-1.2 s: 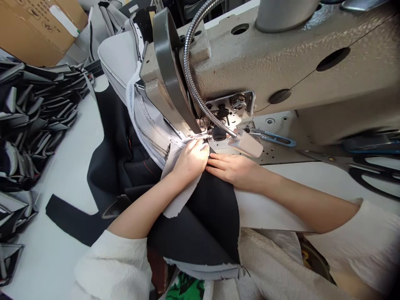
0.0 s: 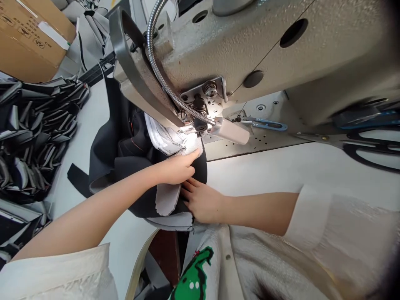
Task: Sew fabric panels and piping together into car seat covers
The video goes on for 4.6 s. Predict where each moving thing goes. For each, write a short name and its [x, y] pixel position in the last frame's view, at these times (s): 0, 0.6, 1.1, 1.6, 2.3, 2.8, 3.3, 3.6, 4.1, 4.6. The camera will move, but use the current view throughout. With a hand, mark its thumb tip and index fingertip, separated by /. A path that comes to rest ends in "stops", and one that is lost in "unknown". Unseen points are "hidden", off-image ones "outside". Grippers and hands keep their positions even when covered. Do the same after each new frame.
black and grey car seat cover with orange stripe: [147, 150] [146, 148] [146, 146] [143, 141] [132, 138] [125, 132] [128, 163] [122, 180] [123, 165] [128, 167]
left hand: [187, 166]/[198, 150] [188, 165]/[197, 142] [188, 167]/[196, 146] [194, 159]/[200, 146] [169, 171]/[173, 155] [123, 196]/[128, 192] [151, 225]/[151, 219] [172, 267]/[158, 250] [189, 151]/[196, 143] [191, 155]/[196, 152]
right hand: [188, 209]/[187, 204] [178, 217]/[190, 198] [192, 189]/[187, 179] [201, 174]/[193, 166] [200, 168]/[188, 162] [170, 194]/[170, 189] unknown

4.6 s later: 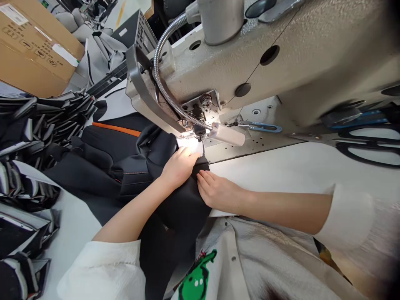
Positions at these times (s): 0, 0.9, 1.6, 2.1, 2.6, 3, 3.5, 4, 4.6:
left hand: [192, 158]/[197, 155] [190, 145]/[192, 145] [197, 148]/[199, 149] [201, 163]/[198, 168] [191, 152]/[200, 151] [191, 152]/[199, 152] [197, 156]/[199, 159] [188, 141]/[190, 142] [191, 151]/[201, 147]
right hand: [205, 188]/[198, 181] [206, 183]/[195, 172] [203, 171]/[193, 163] [207, 150]/[201, 144] [206, 140]/[200, 142] [203, 141]/[201, 145] [204, 155]/[203, 156] [204, 180]/[194, 165] [200, 171]/[192, 162]

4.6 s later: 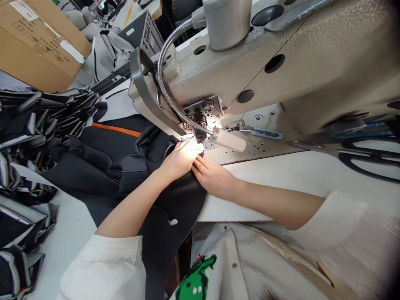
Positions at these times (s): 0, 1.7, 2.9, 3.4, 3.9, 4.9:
black and grey car seat cover with orange stripe: [130, 171] [124, 229] hidden [98, 210] [131, 213] [131, 214]
left hand: [191, 154]/[201, 150] [130, 248]/[129, 252] unknown
right hand: [198, 175]/[191, 165] [199, 182]/[187, 180] unknown

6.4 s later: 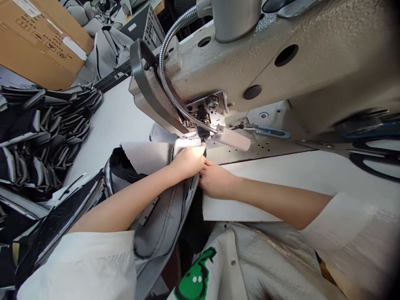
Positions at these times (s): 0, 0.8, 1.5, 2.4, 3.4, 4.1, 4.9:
black and grey car seat cover with orange stripe: [134, 212] [121, 215] [128, 205] [132, 187] stops
left hand: [198, 154]/[203, 146] [178, 182]/[188, 164] [193, 185]/[203, 172] [196, 156]/[202, 147] [197, 154]/[202, 147] [203, 152]/[206, 146] [189, 168]/[198, 152]
right hand: [199, 185]/[196, 182] [191, 221]/[188, 216] [200, 212]/[193, 203] [206, 176]/[199, 173] [212, 149]/[205, 145] [217, 156]/[214, 157] [216, 209]/[195, 192]

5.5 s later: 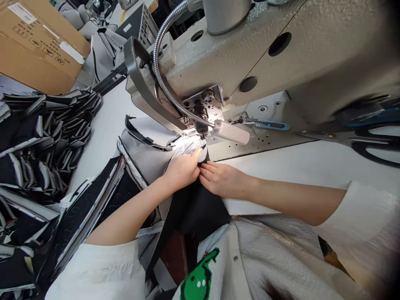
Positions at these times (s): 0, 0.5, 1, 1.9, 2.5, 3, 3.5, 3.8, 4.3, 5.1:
black and grey car seat cover with orange stripe: [134, 187] [135, 180] [137, 177] [137, 176] [137, 180] [137, 184] [139, 179] [142, 182] stops
left hand: [193, 165]/[199, 150] [190, 157]/[201, 142] [192, 161]/[201, 152] [200, 153]/[201, 142] [199, 156]/[204, 141] [190, 177]/[198, 154] [199, 166]/[202, 144] [200, 161]/[202, 141] [196, 174]/[201, 153] [197, 175]/[200, 153]
right hand: [205, 179]/[200, 175] [206, 176]/[199, 170] [207, 184]/[199, 179] [208, 188]/[194, 179] [201, 192]/[197, 191] [194, 211]/[186, 208] [189, 211]/[186, 209] [187, 218]/[187, 218] unknown

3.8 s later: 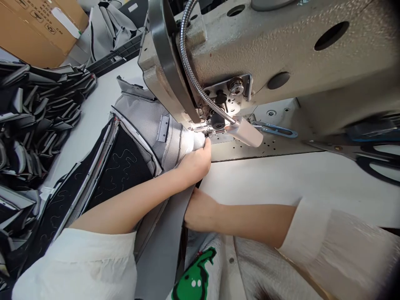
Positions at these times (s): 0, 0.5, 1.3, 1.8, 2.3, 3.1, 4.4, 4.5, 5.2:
black and grey car seat cover with orange stripe: [138, 175] [139, 175] [140, 174] [139, 183] [145, 175] [141, 187] [137, 161] [136, 160] [136, 150]
left hand: [202, 159]/[206, 139] [197, 173]/[203, 151] [198, 174]/[203, 151] [205, 179]/[204, 152] [208, 154]/[207, 139] [179, 226]/[189, 200] [180, 177]/[199, 160] [180, 172]/[198, 156] [196, 167]/[206, 166]

